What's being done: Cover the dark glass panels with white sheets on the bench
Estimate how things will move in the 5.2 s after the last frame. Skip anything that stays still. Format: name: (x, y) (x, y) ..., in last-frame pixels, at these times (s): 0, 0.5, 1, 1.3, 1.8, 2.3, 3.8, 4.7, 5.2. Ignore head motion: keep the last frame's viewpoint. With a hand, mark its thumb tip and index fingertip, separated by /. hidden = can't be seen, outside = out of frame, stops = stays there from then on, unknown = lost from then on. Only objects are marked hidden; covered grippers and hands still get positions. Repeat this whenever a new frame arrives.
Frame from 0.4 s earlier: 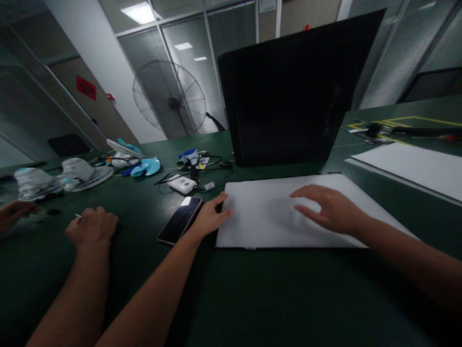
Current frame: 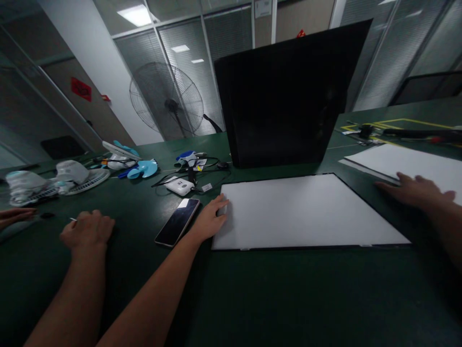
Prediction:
opaque bright white sheet: (411, 167) (419, 169) (348, 189) (308, 200) (295, 212) (296, 210) hidden hidden hidden
matte translucent white sheet: hidden (406, 174) (406, 174) (406, 174) (406, 174) (425, 181) (306, 208) (300, 207) (289, 202)
left hand: (223, 216)/(230, 202) (229, 213)/(230, 202) (227, 206)/(229, 200) (228, 206)/(225, 197) (231, 217)/(229, 201) (234, 218)/(228, 201) (230, 214)/(224, 195) (231, 211)/(228, 199) (260, 246)/(266, 232)
right hand: (377, 175)/(398, 172) (394, 175)/(401, 180) unknown

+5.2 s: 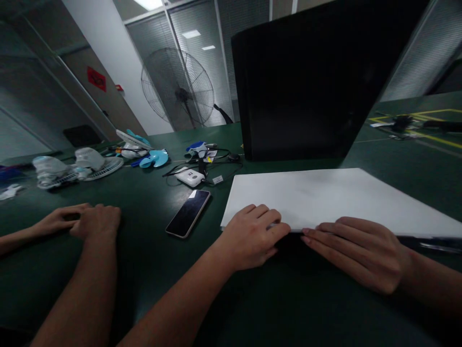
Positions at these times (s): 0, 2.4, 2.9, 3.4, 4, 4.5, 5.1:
dark glass panel: hidden hidden hidden hidden (314, 219) (321, 215) (322, 213)
glossy translucent film sheet: hidden hidden hidden outside outside outside (346, 213)
matte translucent white sheet: (328, 200) hidden hidden outside stops
left hand: (278, 246)/(286, 231) (272, 221)/(274, 210) (269, 215)/(273, 207) (238, 188)/(245, 188) (264, 222)/(265, 201) (283, 229)/(273, 207) (254, 214)/(249, 196)

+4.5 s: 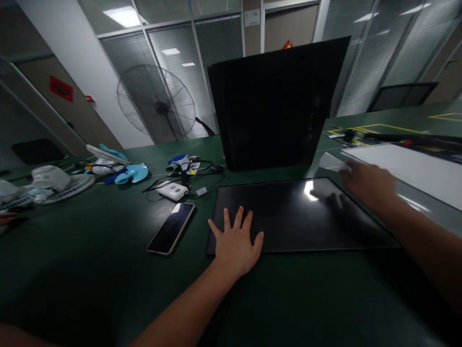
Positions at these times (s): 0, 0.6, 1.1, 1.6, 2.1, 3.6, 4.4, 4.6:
glossy translucent film sheet: (404, 200) (307, 211) (293, 211) (293, 211) (293, 211) hidden hidden hidden
opaque bright white sheet: hidden hidden hidden hidden (422, 172) (422, 172) (366, 189) (354, 192)
matte translucent white sheet: (415, 171) (415, 171) (415, 171) (407, 168) (401, 166) (292, 208) (292, 212) (292, 212)
left hand: (262, 232)/(253, 213) (237, 221)/(232, 205) (233, 221)/(228, 209) (232, 218)/(229, 205) (233, 219)/(229, 206) (219, 221)/(228, 202) (231, 215)/(232, 208) (226, 206)/(229, 205)
right hand: (339, 168)/(344, 170) (274, 217)/(266, 198) (370, 179)/(388, 180) unknown

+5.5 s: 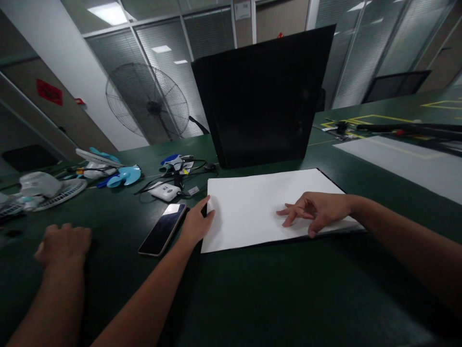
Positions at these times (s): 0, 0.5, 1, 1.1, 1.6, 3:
matte translucent white sheet: (408, 163) (408, 163) (406, 176) (387, 175) (280, 204) (280, 192)
left hand: (213, 211)/(210, 196) (221, 215)/(215, 202) (221, 214)/(216, 202) (221, 214)/(216, 202) (215, 211)/(218, 200) (247, 236)/(245, 226)
right hand: (313, 237)/(314, 219) (371, 170)/(396, 169) (359, 167)/(366, 169) (343, 167)/(348, 168) (285, 237)/(287, 227) (279, 228)/(277, 226)

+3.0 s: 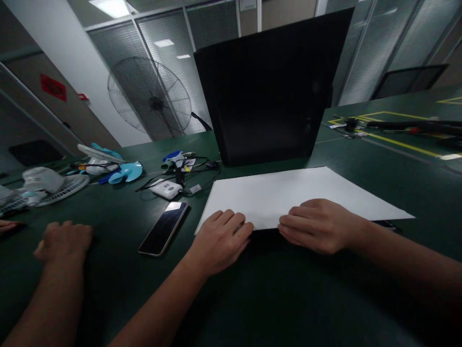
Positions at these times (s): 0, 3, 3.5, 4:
dark glass panel: hidden (306, 222) (292, 212) (276, 213)
matte translucent white sheet: (292, 196) (456, 161) (378, 182) (335, 194)
left hand: (251, 239)/(249, 228) (249, 268)/(272, 247) (251, 266)/(258, 234) (215, 209)/(214, 201)

